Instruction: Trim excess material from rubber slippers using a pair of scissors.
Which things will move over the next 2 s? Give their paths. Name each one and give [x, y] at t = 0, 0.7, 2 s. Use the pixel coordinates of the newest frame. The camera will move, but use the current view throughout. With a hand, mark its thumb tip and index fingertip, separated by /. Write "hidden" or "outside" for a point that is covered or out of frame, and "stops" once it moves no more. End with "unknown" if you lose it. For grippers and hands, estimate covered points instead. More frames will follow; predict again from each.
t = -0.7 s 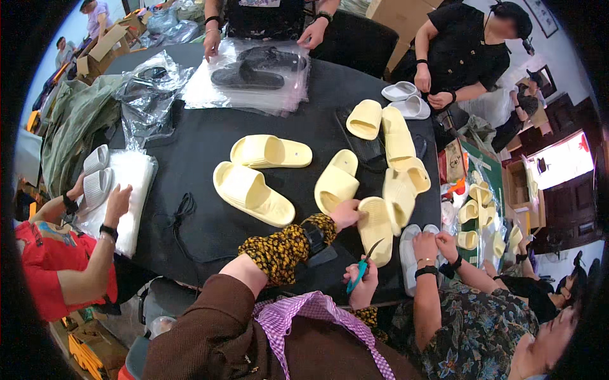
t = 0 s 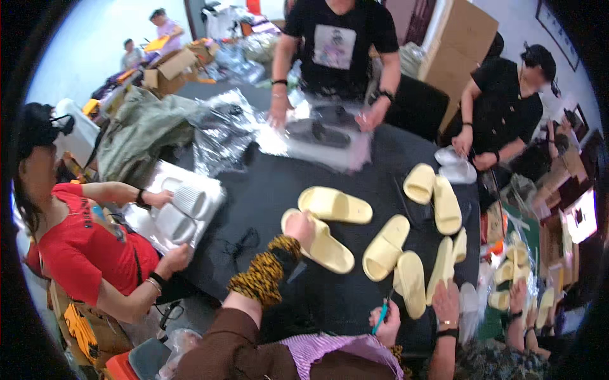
teal-handled scissors: [383, 312] [378, 309] [353, 314]
yellow rubber slipper: [319, 242] [353, 293] [349, 295]
yellow rubber slipper: [335, 205] [350, 253] [336, 264]
left hand: [308, 220]/[306, 219] [334, 282]/[334, 281] [326, 287]/[324, 286]
right hand: [375, 312]/[386, 300] [370, 310]/[380, 297] [347, 316]/[345, 312]

